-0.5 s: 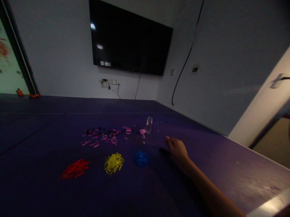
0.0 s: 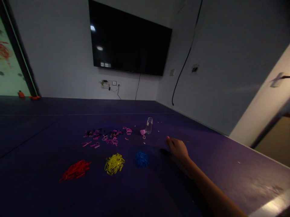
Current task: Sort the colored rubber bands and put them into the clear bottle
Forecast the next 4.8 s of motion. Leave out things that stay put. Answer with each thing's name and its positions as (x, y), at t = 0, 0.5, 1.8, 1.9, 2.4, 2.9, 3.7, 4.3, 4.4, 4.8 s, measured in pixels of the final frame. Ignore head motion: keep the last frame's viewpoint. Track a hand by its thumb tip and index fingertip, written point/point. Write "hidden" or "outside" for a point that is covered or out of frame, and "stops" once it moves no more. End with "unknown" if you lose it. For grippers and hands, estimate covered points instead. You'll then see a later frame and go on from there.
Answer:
bunch of black rubber bands: hidden hidden hidden hidden (92, 130) (109, 132) (113, 132) stops
right hand: (168, 138)/(167, 146) (167, 137)/(167, 144) (117, 126)/(112, 126) (116, 126)/(112, 126) (115, 127)/(107, 129) (116, 127)/(107, 129) (118, 128)/(112, 126) stops

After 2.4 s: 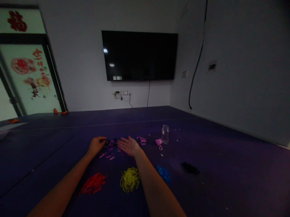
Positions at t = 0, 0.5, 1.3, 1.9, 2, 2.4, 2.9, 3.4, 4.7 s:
bunch of black rubber bands: (107, 140) (123, 143) (127, 142) stops
left hand: (106, 140)/(108, 139) (121, 142)/(123, 140) (107, 143)/(109, 143) (106, 143)/(109, 144) (106, 143)/(109, 143) (107, 143)/(108, 143) (108, 144)/(109, 143) (105, 141)/(104, 140) (107, 144)/(108, 142)
right hand: (129, 137)/(121, 139) (129, 137)/(121, 138) (132, 137)/(126, 135) stops

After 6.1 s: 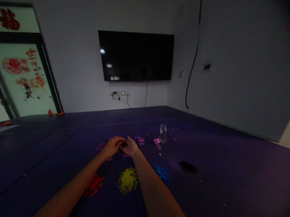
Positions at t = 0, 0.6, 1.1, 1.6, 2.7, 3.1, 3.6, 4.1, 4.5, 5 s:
left hand: (120, 142)/(125, 140) (109, 146)/(109, 148) (107, 147)/(109, 147) (103, 148)/(108, 144) (105, 147)/(112, 142) (104, 147)/(111, 143) (104, 144)/(110, 141) (109, 147)/(114, 143) stops

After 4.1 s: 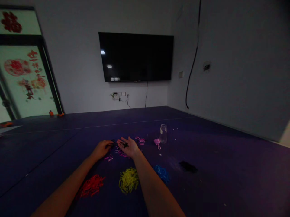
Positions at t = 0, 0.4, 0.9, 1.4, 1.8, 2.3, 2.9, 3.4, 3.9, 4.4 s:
left hand: (110, 147)/(115, 144) (110, 147)/(115, 144) (111, 147)/(116, 144) (119, 142)/(125, 138) (118, 139)/(122, 135) (115, 140)/(118, 134) (109, 149)/(114, 149) (118, 140)/(121, 136) (103, 142)/(106, 141) (107, 146)/(106, 147)

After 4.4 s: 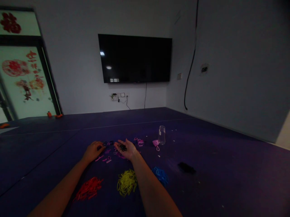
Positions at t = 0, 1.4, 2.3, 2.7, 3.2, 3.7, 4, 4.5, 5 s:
left hand: (106, 147)/(105, 148) (106, 148)/(112, 143) (119, 144)/(125, 139) (109, 144)/(113, 142) (106, 145)/(106, 149) unknown

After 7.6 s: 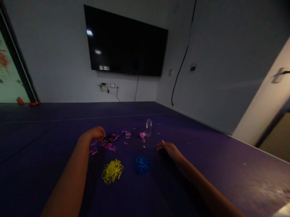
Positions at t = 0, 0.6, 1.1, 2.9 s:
right hand: (162, 141)/(158, 149) (168, 140)/(167, 148) (169, 141)/(168, 149) (114, 140)/(110, 139)

